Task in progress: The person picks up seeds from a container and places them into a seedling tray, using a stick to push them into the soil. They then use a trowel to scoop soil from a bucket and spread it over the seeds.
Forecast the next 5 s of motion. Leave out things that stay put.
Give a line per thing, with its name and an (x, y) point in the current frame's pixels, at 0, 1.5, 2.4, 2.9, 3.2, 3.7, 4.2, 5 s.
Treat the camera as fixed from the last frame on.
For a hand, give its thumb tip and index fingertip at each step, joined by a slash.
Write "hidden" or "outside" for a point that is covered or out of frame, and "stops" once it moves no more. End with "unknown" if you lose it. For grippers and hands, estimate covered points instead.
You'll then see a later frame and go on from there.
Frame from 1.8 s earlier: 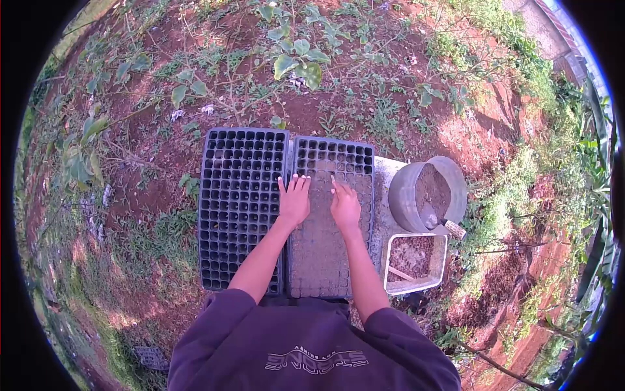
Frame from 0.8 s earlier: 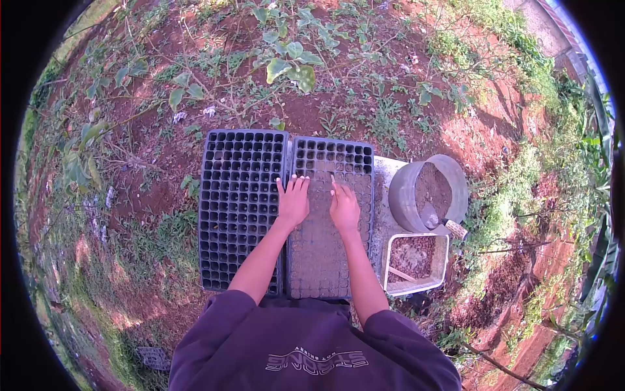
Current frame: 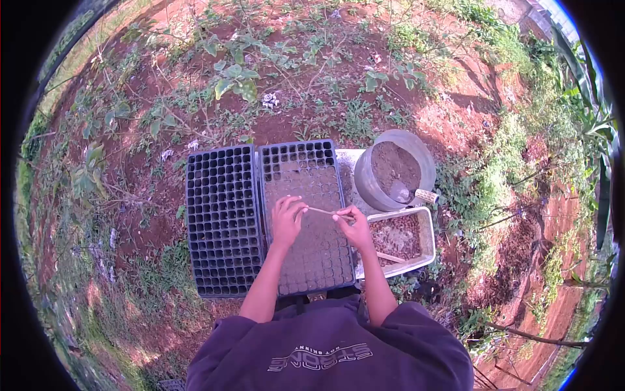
thin wooden stick: (322, 211) (387, 240) hidden hidden hidden hidden (394, 236) (394, 236)
small reddish-brown seed: hidden hidden hidden hidden hidden (385, 229) (377, 228) (310, 193)
left hand: (306, 212)/(305, 207) (371, 251)/(368, 234) (372, 245)/(365, 232) (370, 247)/(364, 235) (370, 247)/(363, 236) (370, 246)/(365, 238) (350, 246)/(351, 240) (280, 204)/(275, 185)
right hand: (335, 217)/(339, 216) (395, 244)/(394, 242) (386, 232)/(384, 220) (389, 231)/(388, 221) (388, 231)/(387, 221) (386, 231)/(387, 228) (379, 232)/(382, 229) (311, 195)/(315, 192)

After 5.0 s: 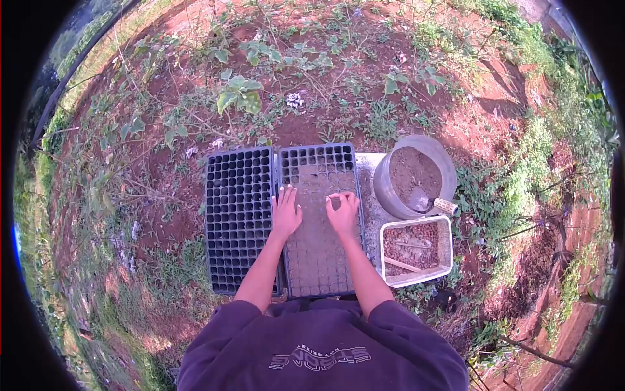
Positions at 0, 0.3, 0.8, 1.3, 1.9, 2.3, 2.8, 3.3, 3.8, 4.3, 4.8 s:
thin wooden stick: (410, 244) (410, 244) (410, 244) (410, 244) (410, 244) (410, 244) (410, 244) (409, 243) (400, 246) (365, 242) (327, 216)
small reddish-brown seed: (327, 198) (323, 186) (318, 179) hidden hidden hidden hidden hidden hidden hidden hidden
left hand: (297, 207)/(293, 189) (295, 204)/(292, 184) (293, 203)/(292, 184) (293, 203)/(291, 184) (305, 204)/(303, 193) (360, 243)/(360, 235) (388, 262)/(389, 250) (389, 260)/(389, 248) (385, 249)/(385, 241) (352, 244)/(350, 239) (315, 218)/(312, 212)
right hand: (329, 200)/(333, 197) (323, 188)/(327, 186) (321, 180)/(323, 175) (315, 187)/(315, 176) (349, 211)/(351, 201) (392, 238)/(392, 232) (413, 252)/(411, 243) (412, 250)/(411, 244) (407, 250)/(405, 245) (376, 245)/(373, 239) (334, 221)/(333, 216)

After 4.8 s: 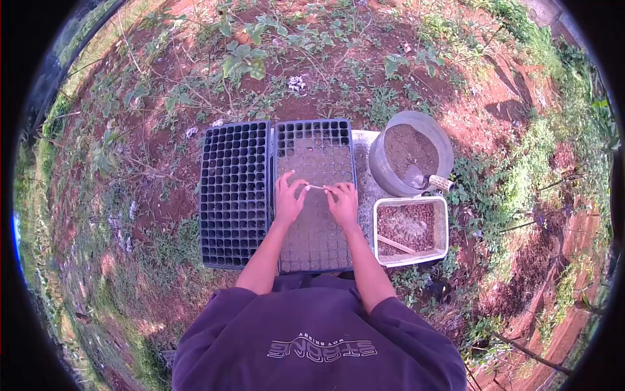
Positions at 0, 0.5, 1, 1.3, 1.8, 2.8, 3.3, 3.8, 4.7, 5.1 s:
thin wooden stick: (319, 188) (312, 167) (316, 159) (317, 154) (318, 149) (314, 153) (318, 150) (305, 149) stops
left hand: (308, 189)/(304, 183) (286, 175)/(279, 159) (291, 167)/(287, 155) (291, 166)/(288, 155) (290, 167)/(288, 156) stops
right hand: (327, 193)/(326, 188) (323, 171)/(320, 168) (328, 161)/(325, 159) (329, 157)/(324, 154) (330, 154)/(325, 150) (324, 159)/(323, 155) (326, 159)/(326, 153) (314, 158)/(314, 151) (308, 155)/(306, 149) (308, 161)/(305, 152)

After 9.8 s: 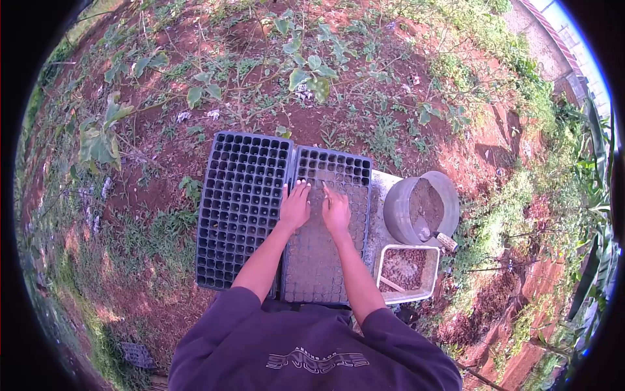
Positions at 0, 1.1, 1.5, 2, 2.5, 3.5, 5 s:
thin wooden stick: (325, 190) (325, 189) (324, 189) (327, 191) (346, 221) (403, 264) hidden
left hand: (307, 203)/(307, 185) (307, 203)/(307, 185) (308, 203)/(307, 185) (308, 201)/(307, 184) (328, 219)/(329, 212) (385, 274)/(386, 262) (380, 274)/(380, 261)
right hand: (327, 200)/(325, 190) (327, 201)/(326, 190) (327, 202)/(325, 192) (331, 204)/(329, 193) (354, 230)/(351, 222) (409, 268)/(409, 264) (391, 265)/(388, 251)

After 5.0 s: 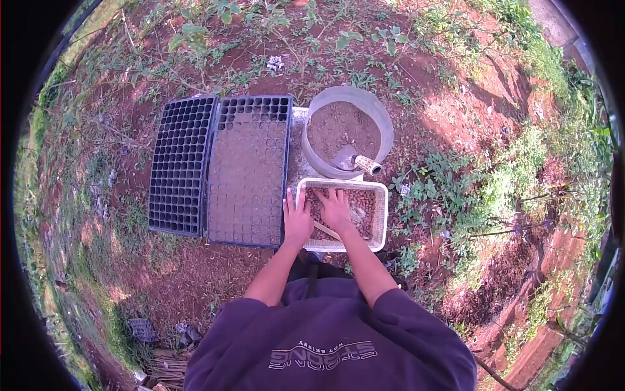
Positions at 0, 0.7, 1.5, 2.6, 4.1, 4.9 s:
small reddish-brown seed: hidden hidden hidden (321, 211) (244, 141) (239, 122)
left hand: (307, 216)/(306, 201) (308, 217)/(307, 202) (308, 217)/(307, 206) (297, 220)/(299, 208) (225, 146)/(224, 130) (226, 147)/(226, 130)
right hand: (324, 207)/(318, 190) (325, 207)/(321, 194) (325, 209)/(325, 201) (321, 212)/(327, 210) (245, 146)/(245, 140) (241, 130)/(242, 121)

